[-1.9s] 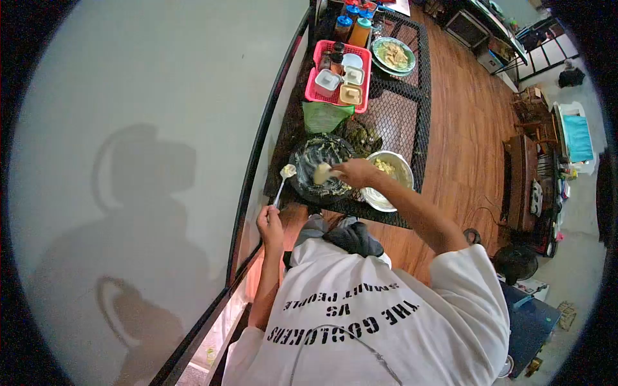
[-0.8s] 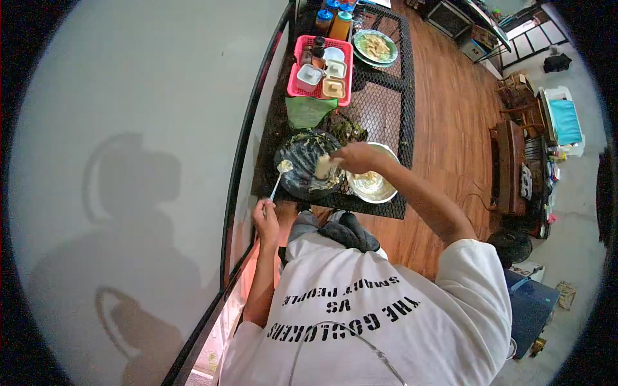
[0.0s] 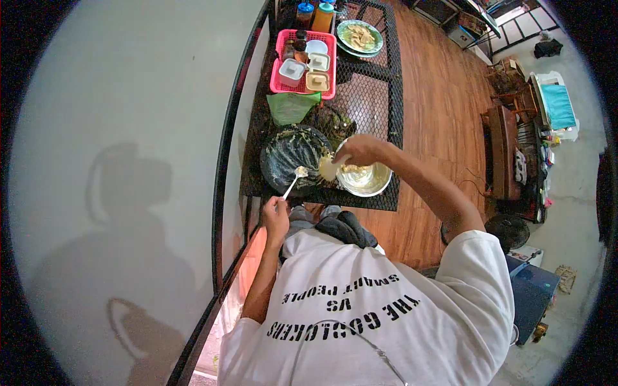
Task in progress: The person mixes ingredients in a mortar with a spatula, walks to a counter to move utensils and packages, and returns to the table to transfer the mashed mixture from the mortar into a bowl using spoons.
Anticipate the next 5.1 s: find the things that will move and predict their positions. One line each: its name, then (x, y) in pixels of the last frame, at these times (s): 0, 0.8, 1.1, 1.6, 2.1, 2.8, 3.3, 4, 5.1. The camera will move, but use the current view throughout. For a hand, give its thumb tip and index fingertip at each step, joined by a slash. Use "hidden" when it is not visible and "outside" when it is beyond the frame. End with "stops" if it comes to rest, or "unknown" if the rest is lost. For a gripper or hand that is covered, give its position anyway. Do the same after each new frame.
cream plastic spatula: (334, 165) (333, 155) (364, 148) (376, 160) (387, 171) (385, 192) (387, 190) (390, 192) (387, 186)
metal spoon: (293, 184) (294, 183) (300, 181) (308, 176) (310, 174) (362, 178) (365, 180) hidden (372, 187)
left hand: (282, 198)/(284, 205) (283, 197)/(286, 204) (288, 195)/(291, 202) (295, 188)/(297, 194) (298, 187)/(299, 194) (350, 187)/(346, 187) (352, 186)/(350, 185) (353, 189)/(355, 187) (358, 196)/(353, 196)
right hand: (349, 163)/(335, 162) (345, 155)/(337, 152) (376, 152)/(369, 145) (386, 180)/(387, 177) (390, 191)/(390, 192) (392, 203)/(387, 207) (395, 202)/(390, 206) (399, 203)/(396, 208) (394, 195)/(390, 200)

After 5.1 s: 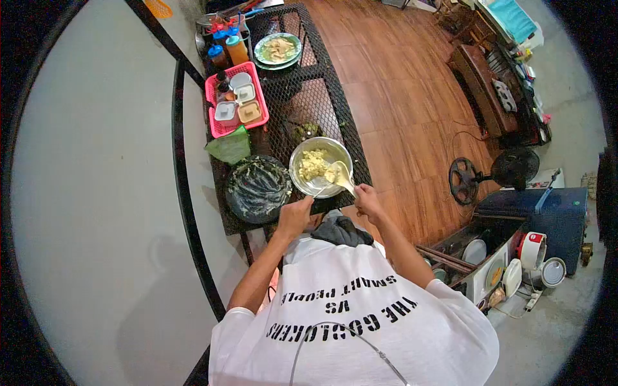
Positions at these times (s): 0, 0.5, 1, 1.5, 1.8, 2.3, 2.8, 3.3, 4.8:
cream plastic spatula: (345, 179) (347, 178) (336, 165) (333, 167) (331, 166) (322, 172) (334, 163) (333, 170) (324, 163)
metal spoon: (323, 188) (317, 187) (306, 184) (296, 185) (298, 186) (300, 189) (293, 189) hidden (299, 187)
left hand: (311, 203)/(308, 204) (303, 201)/(300, 203) (293, 196)/(292, 200) (283, 195)/(284, 200) (287, 200)/(284, 204) (290, 205)/(288, 208) (284, 197)/(281, 202) (286, 187)/(286, 202) (299, 201)/(293, 210)
right hand: (355, 186)/(354, 192) (357, 186)/(355, 192) (349, 188)/(350, 186) (342, 186)/(345, 186) (339, 186)/(342, 184) (338, 188)/(340, 187) (341, 182)/(339, 183) (345, 190)/(348, 188) (341, 181)/(342, 182)

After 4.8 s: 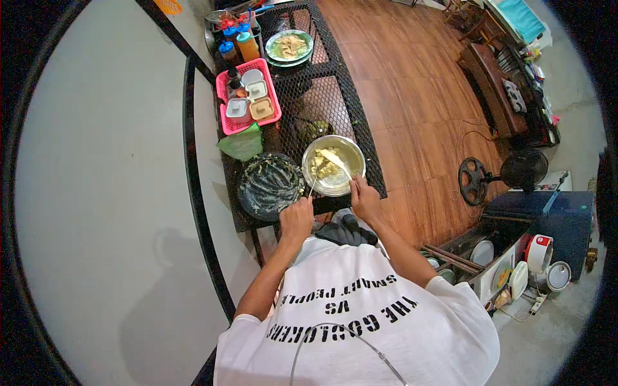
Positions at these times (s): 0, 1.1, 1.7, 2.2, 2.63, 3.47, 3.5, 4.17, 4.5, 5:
cream plastic spatula: (338, 162) (360, 160) (331, 179) (352, 164) (352, 174) (355, 171) (355, 170) (349, 178) stops
metal spoon: (313, 185) (306, 190) (311, 192) (314, 192) (315, 183) (323, 182) (323, 182) (328, 173) (322, 176) (321, 174)
left hand: (312, 199)/(306, 209) (304, 202)/(304, 204) (307, 203)/(305, 207) (309, 206)/(306, 209) (305, 202)/(303, 203) (316, 199)/(314, 197) (314, 197)/(312, 196) (312, 192)/(310, 192) (306, 189)/(305, 187) (307, 183)/(307, 181)
right hand: (355, 181)/(355, 181) (366, 180)/(364, 182) (351, 197)/(353, 191) (361, 182)/(359, 182) (363, 185)/(356, 192) (366, 186)/(364, 190) (366, 186)/(365, 189) (361, 195)/(364, 187) (363, 201)/(364, 192) (368, 201)/(365, 190)

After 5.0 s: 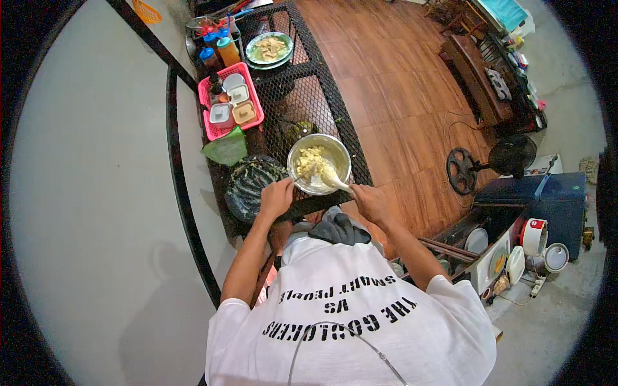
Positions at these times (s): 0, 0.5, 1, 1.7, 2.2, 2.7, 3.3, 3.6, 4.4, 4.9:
metal spoon: (306, 173) (318, 179) (311, 171) (316, 173) (316, 181) (313, 168) (307, 167) (308, 167) (309, 172) (322, 169)
left hand: (293, 183)/(292, 181) (303, 192)/(302, 191) (298, 188)/(297, 188) (303, 195)/(302, 197) (307, 199)/(303, 200) (301, 187)/(299, 189) (297, 187)/(295, 191) (295, 184)/(295, 188) (295, 186)/(293, 189) (309, 188)/(307, 188)

